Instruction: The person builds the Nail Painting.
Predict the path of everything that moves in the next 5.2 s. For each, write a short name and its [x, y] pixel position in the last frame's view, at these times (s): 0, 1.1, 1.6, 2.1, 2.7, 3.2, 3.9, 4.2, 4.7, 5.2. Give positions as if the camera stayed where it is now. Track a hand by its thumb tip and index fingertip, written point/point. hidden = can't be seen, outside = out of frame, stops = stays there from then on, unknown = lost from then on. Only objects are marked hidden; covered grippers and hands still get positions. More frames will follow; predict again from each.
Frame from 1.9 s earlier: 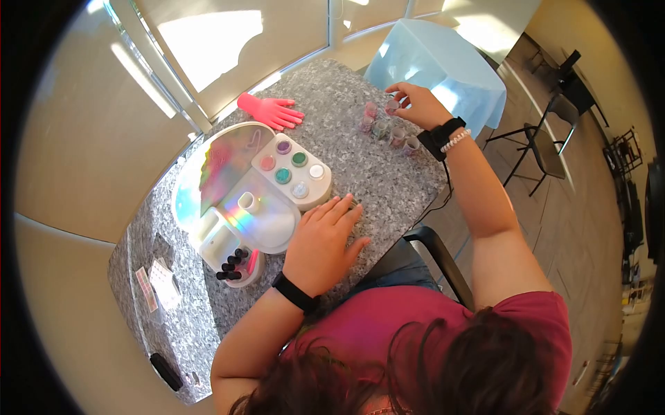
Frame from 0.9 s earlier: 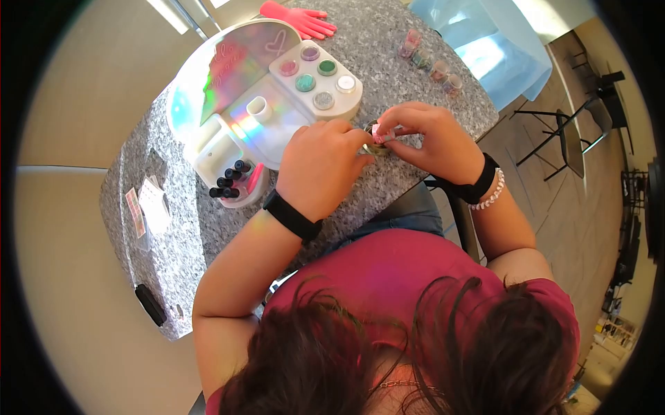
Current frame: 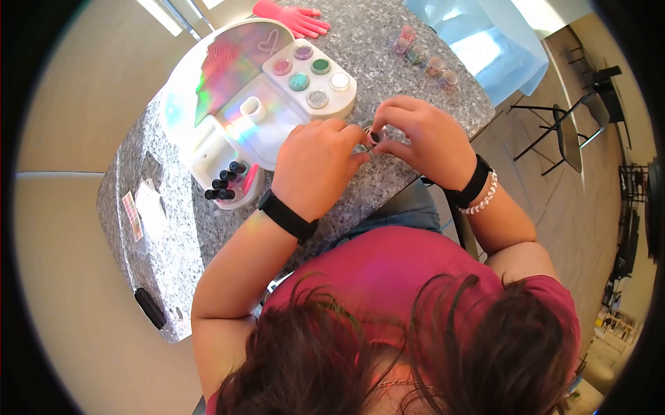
bright pink nail foil roll: [406, 34] [389, 36] [348, 94] [362, 120] [349, 93] [349, 93] [386, 118] [373, 145] [387, 129] [373, 134]
left hand: [364, 154]/[361, 143] [361, 113]/[345, 78] [344, 96]/[335, 77] [361, 116]/[364, 104] [325, 80]/[352, 84] [318, 83]/[352, 83] [380, 126]/[375, 87] [391, 160]/[389, 141] [377, 132]/[365, 121] [365, 152]/[358, 132]
right hand: [380, 141]/[383, 128] [393, 41]/[395, 23] [354, 120]/[359, 75] [372, 132]/[348, 64] [358, 104]/[371, 95] [355, 111]/[363, 109] [395, 96]/[407, 86] [382, 139]/[380, 125] [384, 137]/[380, 124] [378, 135]/[381, 128]

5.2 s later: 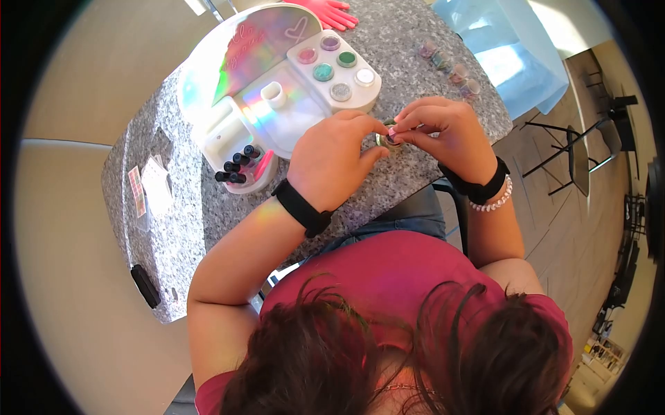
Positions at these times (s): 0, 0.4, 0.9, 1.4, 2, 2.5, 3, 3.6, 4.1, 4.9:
green patterned nail foil roll: [387, 138] [385, 139] [384, 141] [384, 141] [393, 134] [204, 130] [226, 147] [237, 142] stops
lilac patterned nail foil roll: [470, 88] [470, 88] [470, 88] [470, 88] [470, 88] hidden hidden [472, 95] [389, 145] [370, 152]
clear orange floral nail foil roll: [457, 75] [457, 75] [457, 75] [457, 75] [457, 75] [457, 75] [457, 75] [457, 75] [440, 96] [391, 156]
left hand: [384, 150]/[379, 130] [381, 152]/[381, 135] [377, 153]/[379, 135] [375, 154]/[377, 136] [379, 141]/[386, 114] [207, 143]/[187, 120] [219, 162]/[205, 142] [351, 133]/[356, 118] [392, 157]/[391, 146] [373, 160]/[363, 153]
right hand: [399, 135]/[403, 128] [402, 138]/[400, 134] [403, 139]/[402, 136] [396, 137]/[395, 126] [403, 141]/[404, 132] [418, 116]/[403, 83] [474, 82]/[472, 62] [464, 102]/[470, 78] [442, 108]/[447, 76] [400, 164]/[388, 145]

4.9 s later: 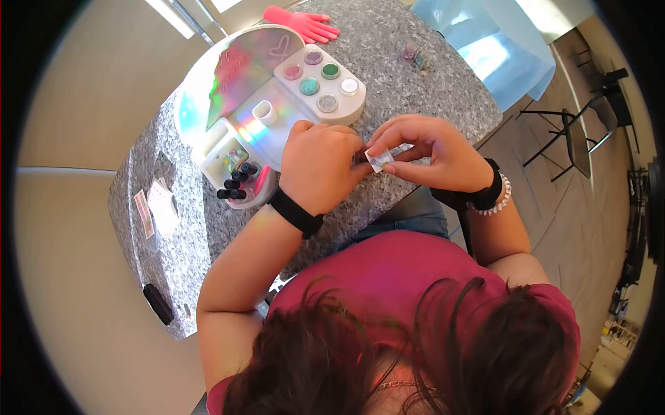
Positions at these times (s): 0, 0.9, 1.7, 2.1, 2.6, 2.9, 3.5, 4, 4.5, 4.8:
teal floral nail foil roll: [421, 61] [421, 61] [421, 61] [421, 61] [421, 61] [426, 62] [368, 117] [390, 100] [390, 137] [383, 123]
left hand: [365, 164]/[355, 159] [359, 150]/[358, 137] [357, 138]/[355, 128] [371, 152]/[373, 140] [374, 149]/[373, 138] [374, 136]/[372, 122] [370, 130]/[361, 93] [358, 125]/[358, 92] [391, 152]/[391, 115] [374, 135]/[375, 104]
right hand: [389, 165]/[375, 148] [378, 158]/[376, 145] [378, 161]/[378, 149] [409, 114]/[414, 102] [425, 62]/[435, 43] [425, 68]/[429, 55] [375, 116]/[388, 104] [419, 89]/[417, 87] [375, 137]/[356, 114] [409, 112]/[367, 95]

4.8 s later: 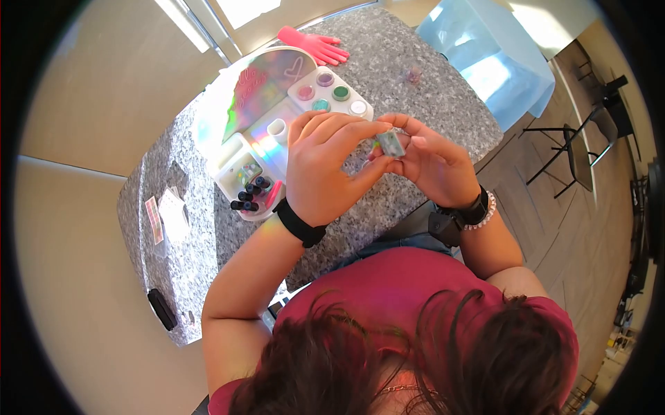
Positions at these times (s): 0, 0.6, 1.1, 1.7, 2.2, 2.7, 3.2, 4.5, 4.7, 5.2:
teal floral nail foil roll: [390, 143] [387, 127] [372, 166] hidden hidden hidden hidden hidden hidden hidden
purple floral nail foil roll: [412, 76] [412, 76] [412, 76] [412, 76] [415, 69] [373, 121] hidden [384, 148] [383, 146] [381, 139]
left hand: [381, 154]/[382, 125] [383, 147]/[378, 117] [376, 178]/[366, 149] [370, 177]/[363, 150] [380, 164]/[369, 145] [380, 138]/[354, 109] [391, 178]/[390, 161] [382, 153]/[375, 121] [402, 179]/[387, 127] [384, 147]/[364, 103]
right hand: [413, 133]/[375, 117] [403, 125]/[386, 117] [386, 171]/[380, 160] [384, 171]/[371, 162] [423, 66]/[421, 54] [384, 128]/[380, 105] [408, 174]/[392, 167] [417, 164]/[402, 159] [403, 160]/[389, 160] [392, 160]/[393, 150]

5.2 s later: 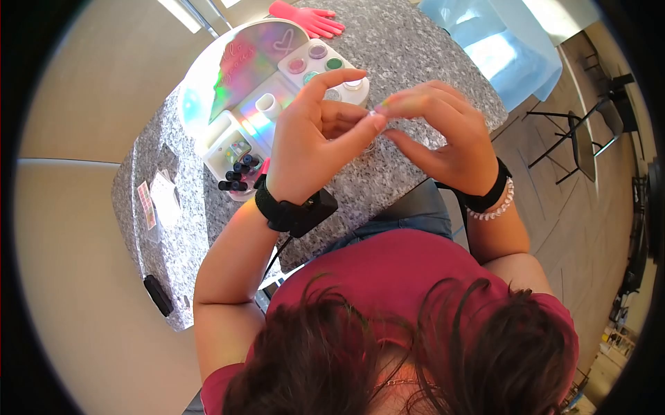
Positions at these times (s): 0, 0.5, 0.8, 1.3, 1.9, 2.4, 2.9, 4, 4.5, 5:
lilac patterned nail foil roll: [369, 144] [369, 144] [356, 140] [357, 140] [357, 140] [357, 140] hidden hidden [354, 141] [357, 140]
purple floral nail foil roll: [376, 112] [368, 127] [364, 135] [363, 120] [357, 125] [336, 120] [315, 129] [346, 148] [365, 125] [354, 137]
left hand: [379, 120]/[358, 74] [358, 135]/[349, 93] [370, 145]/[362, 110] [369, 128]/[356, 99] [364, 140]/[364, 126] [317, 127]/[312, 111] [325, 136]/[319, 115] [353, 165]/[351, 126] [345, 152]/[342, 125] [354, 165]/[349, 146]
right hand: [388, 135]/[389, 124] [381, 127]/[373, 113] [377, 136]/[368, 127] [376, 127]/[371, 116] [379, 127]/[366, 117] [379, 120]/[376, 97] [346, 164]/[322, 128] [357, 150]/[335, 136] [367, 131]/[371, 115] [366, 143]/[362, 130]

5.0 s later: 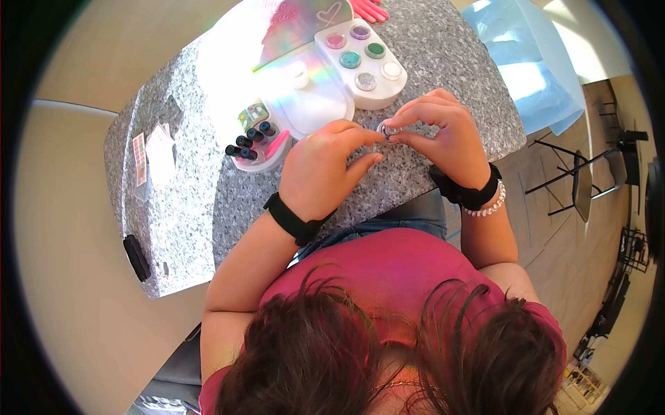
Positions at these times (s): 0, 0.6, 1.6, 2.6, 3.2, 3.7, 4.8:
green patterned nail foil roll: [253, 114] [253, 114] [253, 114] [253, 114] [232, 124] [225, 123] [218, 133]
lilac patterned nail foil roll: [388, 132] [385, 129] [387, 133] [249, 86] [246, 102] [246, 111] [236, 119]
right hand: [395, 137]/[395, 122] [389, 135]/[388, 121] [394, 147]/[400, 138] [264, 91]/[253, 67] [252, 90]/[252, 87] [260, 108]/[252, 94] [248, 106]/[236, 97]

